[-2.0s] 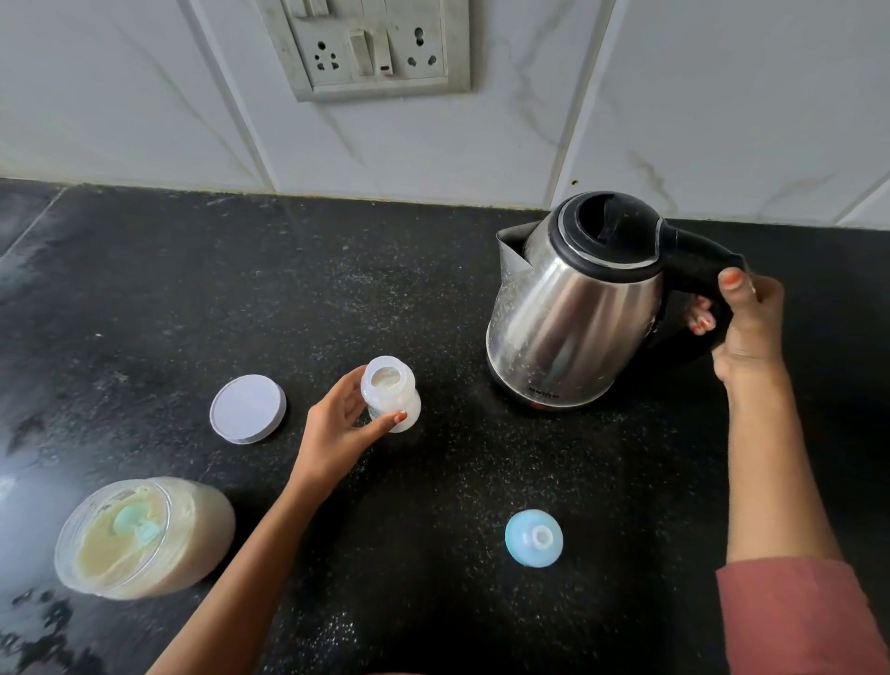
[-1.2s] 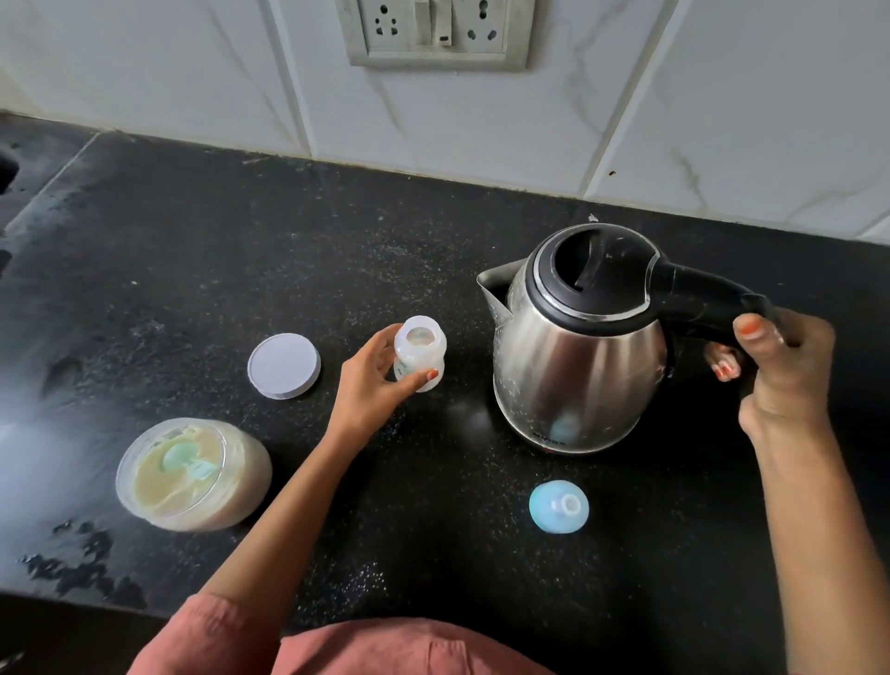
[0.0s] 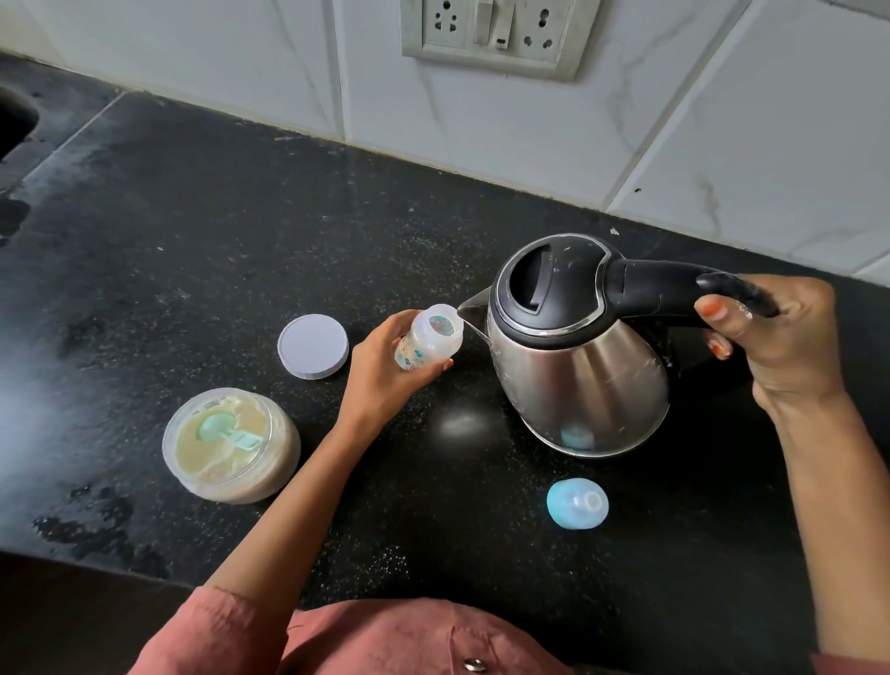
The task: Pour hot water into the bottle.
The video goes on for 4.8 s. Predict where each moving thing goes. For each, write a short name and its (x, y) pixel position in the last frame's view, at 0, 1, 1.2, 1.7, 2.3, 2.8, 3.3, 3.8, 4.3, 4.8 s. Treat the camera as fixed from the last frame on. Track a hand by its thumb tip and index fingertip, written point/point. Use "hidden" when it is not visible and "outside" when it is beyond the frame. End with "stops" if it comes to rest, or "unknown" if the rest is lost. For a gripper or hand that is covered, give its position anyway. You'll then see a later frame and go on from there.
right hand: (726, 272)/(697, 299) (688, 252)/(650, 266) (676, 263)/(659, 289) (673, 271)/(667, 296) (673, 277)/(682, 312) (676, 273)/(680, 314) (678, 272)/(675, 299) (677, 275)/(672, 303) (671, 278)/(670, 302) (665, 275)/(671, 308)

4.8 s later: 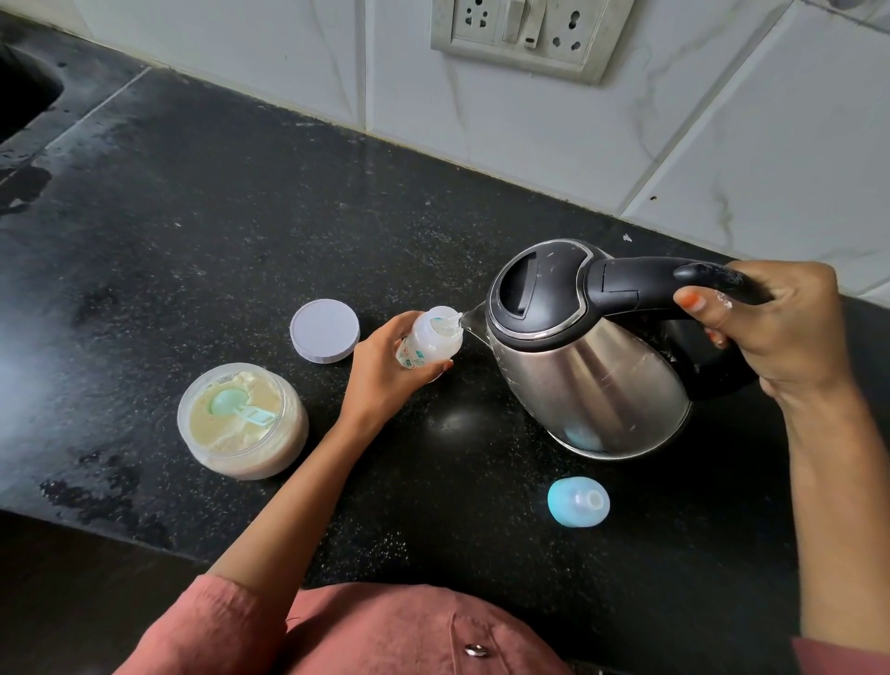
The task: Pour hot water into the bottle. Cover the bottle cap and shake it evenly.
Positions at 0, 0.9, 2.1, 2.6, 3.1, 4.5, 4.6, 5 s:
steel electric kettle with black handle: (584, 347) (629, 357) (723, 321) (724, 306) (720, 314) (681, 345) stops
clear patterned baby bottle: (430, 340) (458, 343) (463, 350) (462, 350) (460, 352) (452, 462) (450, 465) (446, 468)
blue bottle cap with clear cover: (578, 501) (578, 501) (578, 501) (578, 501) (578, 501) (528, 445) (500, 441) (466, 445)
left hand: (448, 366)/(427, 312) (475, 363)/(454, 309) (477, 371)/(457, 314) (476, 373)/(452, 319) (476, 376)/(449, 320) (467, 492)/(458, 428) (467, 491)/(460, 428) (464, 489)/(454, 423)
right hand: (689, 275)/(687, 311) (791, 289)/(758, 303) (885, 309)/(816, 320) (872, 293)/(809, 306) (867, 299)/(813, 295) (488, 478)/(528, 402) (470, 474)/(494, 395) (450, 473)/(460, 397)

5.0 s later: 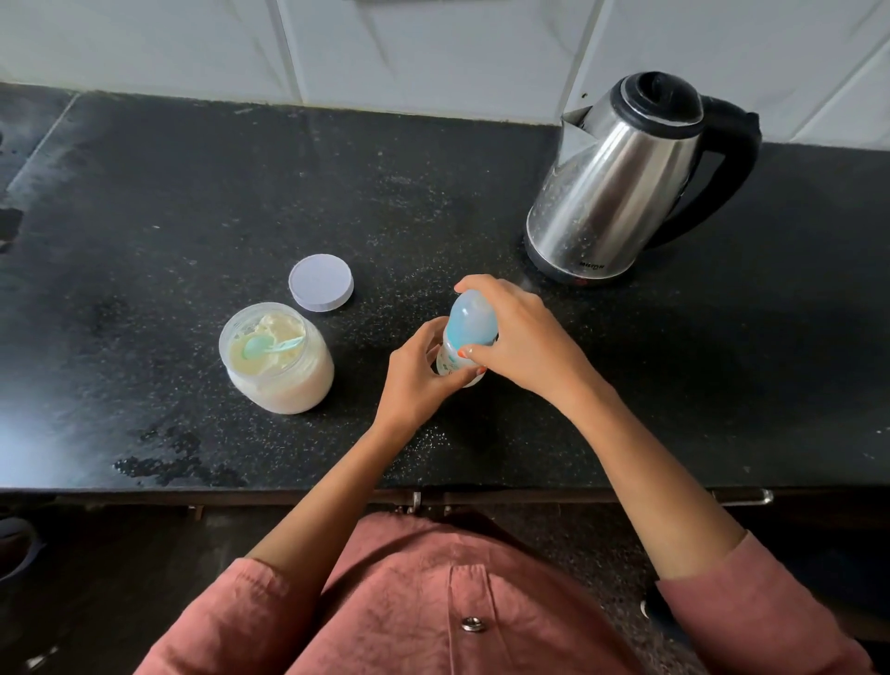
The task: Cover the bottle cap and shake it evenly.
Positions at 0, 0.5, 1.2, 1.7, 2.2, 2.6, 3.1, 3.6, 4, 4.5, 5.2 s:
right hand: (464, 347)/(455, 282) (460, 370)/(475, 266) (453, 359)/(476, 295) (479, 353)/(445, 299) (447, 364)/(451, 264) (467, 355)/(457, 292) (475, 363)/(466, 290) (465, 364)/(468, 289) (449, 359)/(470, 304) (458, 361)/(474, 300) (449, 355)/(466, 305)

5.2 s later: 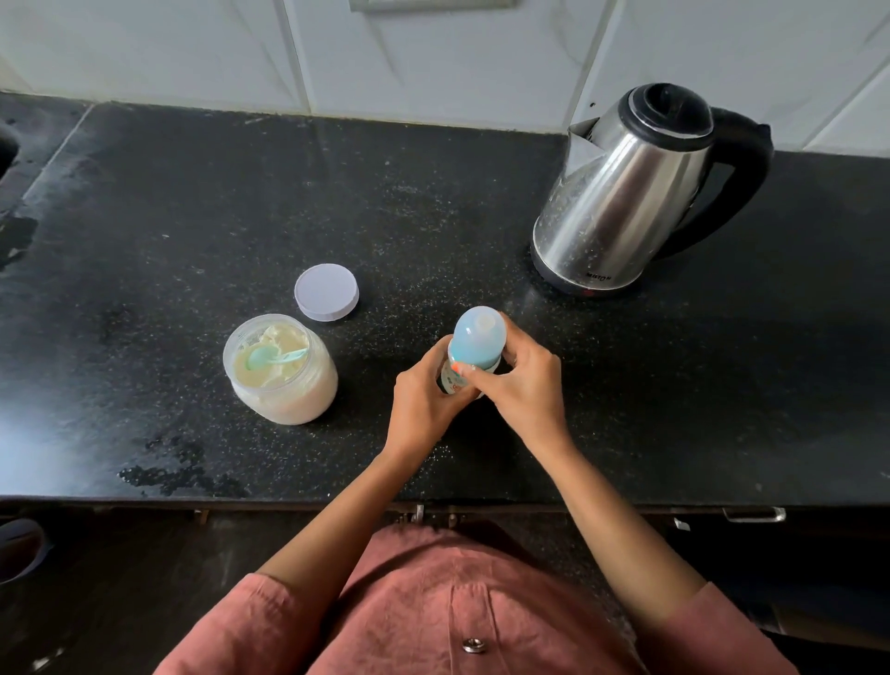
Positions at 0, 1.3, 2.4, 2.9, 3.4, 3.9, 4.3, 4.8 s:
clear patterned baby bottle: (466, 374) (466, 375) (522, 380) (533, 332) (475, 400) (522, 329) (530, 310) (464, 376)
blue bottle cap with clear cover: (477, 338) (480, 341) (569, 304) (593, 272) (508, 315) (590, 283) (601, 274) (507, 296)
left hand: (483, 382)/(466, 333) (481, 384)/(472, 328) (423, 371)/(411, 328) stops
right hand: (453, 368)/(471, 318) (446, 381)/(479, 321) (537, 338)/(528, 315) (545, 295)/(545, 280) (475, 367)/(478, 337) (546, 293)/(540, 280) (558, 279)/(546, 269) (467, 334)/(474, 312)

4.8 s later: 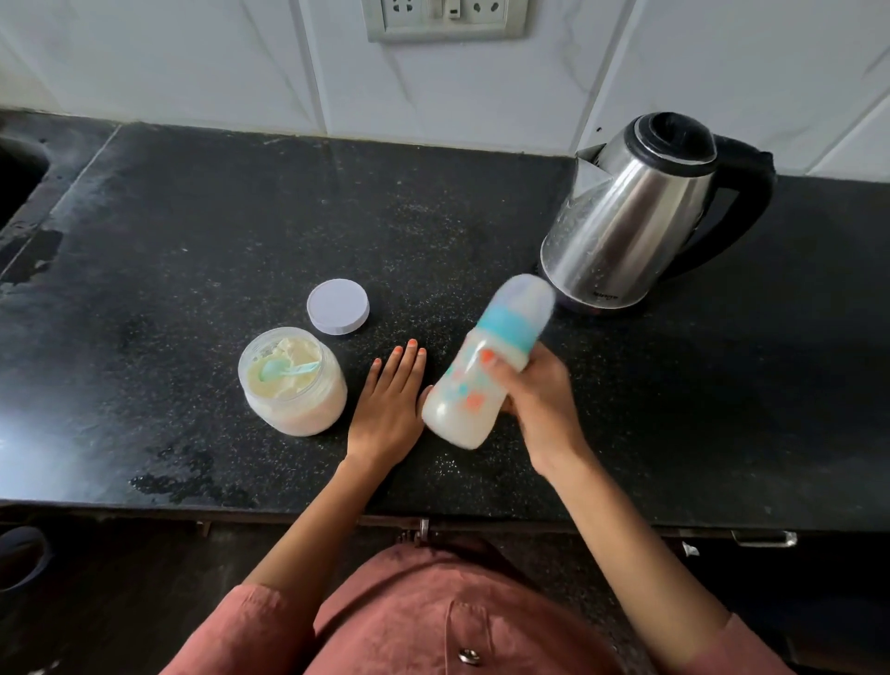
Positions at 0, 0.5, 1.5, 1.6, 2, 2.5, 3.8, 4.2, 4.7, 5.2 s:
clear patterned baby bottle: (473, 391) (510, 367) (488, 406) (498, 396) (493, 400) (538, 348) (490, 435) (511, 427) (553, 354) (521, 378)
blue bottle cap with clear cover: (516, 313) (565, 298) (528, 326) (542, 319) (534, 321) (605, 307) (511, 347) (532, 343) (612, 303) (570, 313)
right hand: (476, 350)/(483, 328) (526, 318)/(526, 306) (478, 369)/(498, 340) (496, 355)/(511, 332) (492, 358)/(500, 335) (566, 311)/(553, 305) (489, 404)/(484, 368) (500, 396)/(510, 363) (584, 308)/(571, 302) (529, 335)/(531, 323)

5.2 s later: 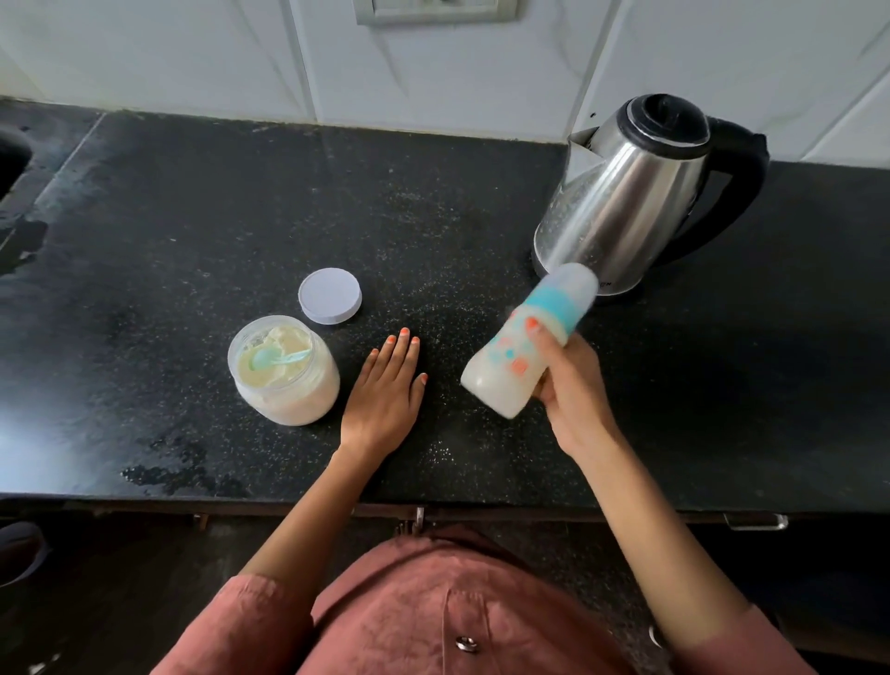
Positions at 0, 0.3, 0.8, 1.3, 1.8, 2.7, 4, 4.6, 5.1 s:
clear patterned baby bottle: (513, 363) (547, 328) (476, 402) (508, 364) (521, 338) (478, 402) (535, 336) (483, 408) (540, 341)
blue bottle cap with clear cover: (562, 298) (613, 292) (506, 317) (552, 292) (586, 296) (506, 320) (605, 296) (506, 319) (606, 292)
right hand: (520, 320)/(523, 309) (573, 299)/(566, 287) (472, 369)/(478, 337) (512, 319)/(513, 305) (545, 302)/(536, 294) (469, 373)/(482, 340) (562, 305)/(556, 292) (478, 378)/(481, 338) (573, 304)/(553, 292)

